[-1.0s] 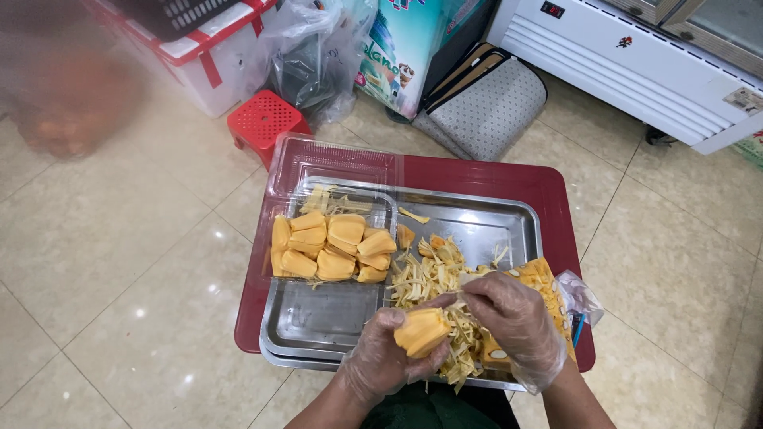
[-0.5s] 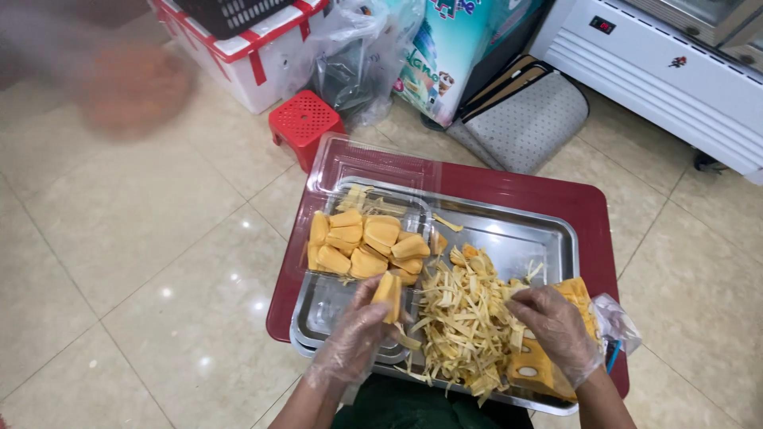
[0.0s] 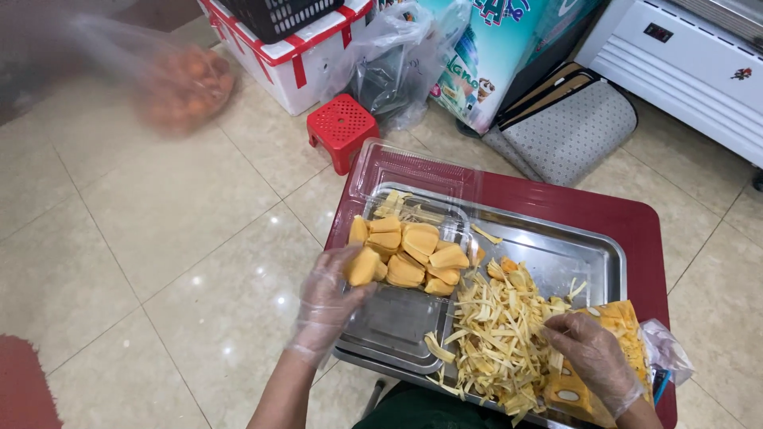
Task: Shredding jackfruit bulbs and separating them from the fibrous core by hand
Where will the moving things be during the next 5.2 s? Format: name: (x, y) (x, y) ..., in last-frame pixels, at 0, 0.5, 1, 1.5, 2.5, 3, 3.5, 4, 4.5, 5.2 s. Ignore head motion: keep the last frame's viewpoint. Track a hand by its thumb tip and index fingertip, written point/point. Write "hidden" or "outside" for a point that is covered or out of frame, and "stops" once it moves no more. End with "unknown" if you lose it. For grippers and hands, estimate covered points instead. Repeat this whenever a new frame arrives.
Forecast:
left hand: (378, 285)/(362, 245) (390, 279)/(409, 235) (389, 283)/(383, 249) (368, 279)/(358, 247) (463, 278)/(468, 272) (513, 297)/(511, 300) (513, 291)/(509, 302) (487, 298)/(505, 301) (394, 275)/(374, 235) (334, 178)/(340, 185)
right hand: (546, 332)/(545, 327) (542, 332)/(538, 333) (537, 337)/(536, 335) (543, 315)/(537, 301) (534, 298)/(534, 263) (524, 315)/(526, 271) (543, 330)/(538, 284) (565, 324)/(564, 305) (521, 246)/(530, 205) (524, 158)/(497, 180)

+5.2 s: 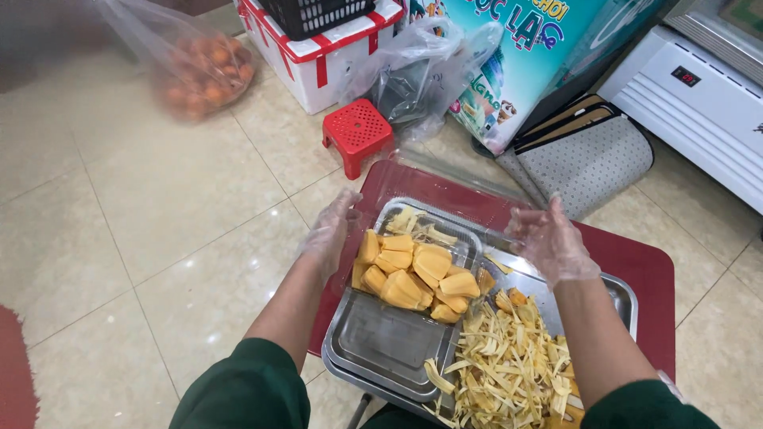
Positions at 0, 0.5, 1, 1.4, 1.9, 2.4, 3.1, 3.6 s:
clear plastic clamshell box of jackfruit: (417, 262) (420, 273) (421, 271) (424, 263) (422, 265) (454, 238) (459, 241) (459, 242)
left hand: (354, 192)/(357, 198) (376, 258)/(369, 229) (357, 251)/(356, 243) (369, 239)/(368, 248) (364, 257)/(366, 263) (386, 239)/(389, 240) (396, 244)/(391, 248) (456, 285)/(445, 280)
right hand: (551, 195)/(520, 213) (483, 324)/(486, 321) (477, 313)/(478, 306) (483, 297)/(484, 268) (484, 293)/(499, 252) (530, 246)/(536, 201) (518, 238)/(522, 209) (519, 246)/(524, 209)

